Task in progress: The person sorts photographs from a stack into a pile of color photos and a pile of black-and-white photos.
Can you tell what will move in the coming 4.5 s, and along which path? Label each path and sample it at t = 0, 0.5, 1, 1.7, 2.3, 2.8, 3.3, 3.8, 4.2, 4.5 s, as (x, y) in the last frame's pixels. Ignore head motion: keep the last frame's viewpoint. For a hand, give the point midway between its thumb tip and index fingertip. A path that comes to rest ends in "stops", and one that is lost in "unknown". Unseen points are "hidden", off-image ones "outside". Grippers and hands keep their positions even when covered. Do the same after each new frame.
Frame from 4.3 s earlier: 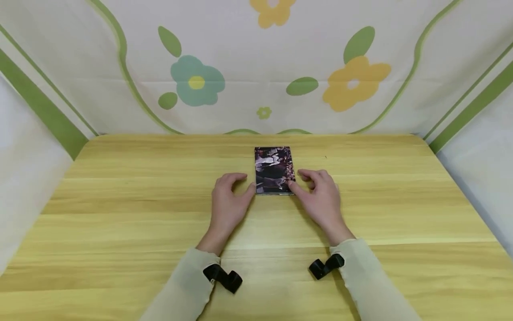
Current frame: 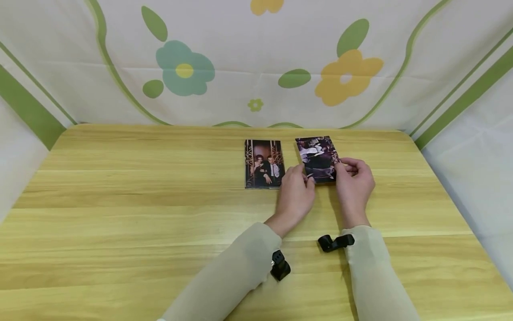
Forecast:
left hand: (309, 170) (313, 171) (313, 172) (312, 172) (313, 173) (311, 178) (296, 173) (257, 169) (239, 169) (236, 170)
right hand: (341, 161) (345, 164) (344, 165) (343, 167) (342, 166) (342, 166) (342, 165) (313, 162) (298, 164) (294, 165)

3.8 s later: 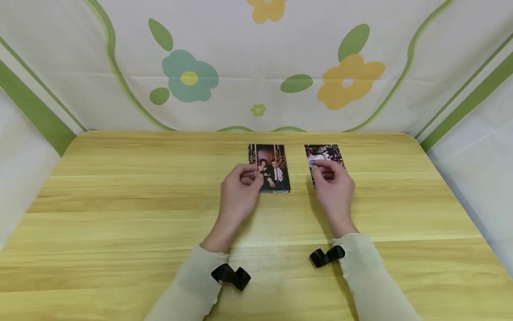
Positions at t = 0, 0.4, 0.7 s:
left hand: (260, 173) (243, 172) (240, 174)
right hand: (316, 165) (301, 168) (297, 168)

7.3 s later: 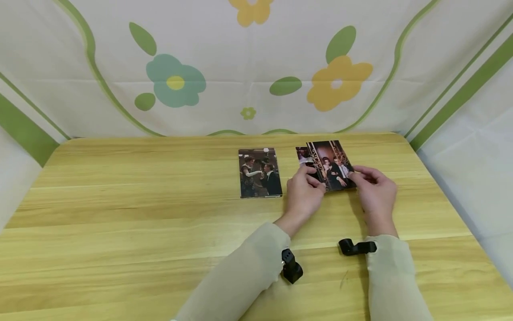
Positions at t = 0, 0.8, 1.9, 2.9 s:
color photo of two seated people in suits: (333, 165) (320, 168) stops
left hand: (322, 177) (308, 179) stops
right hand: (354, 169) (341, 172) (339, 175) (335, 165)

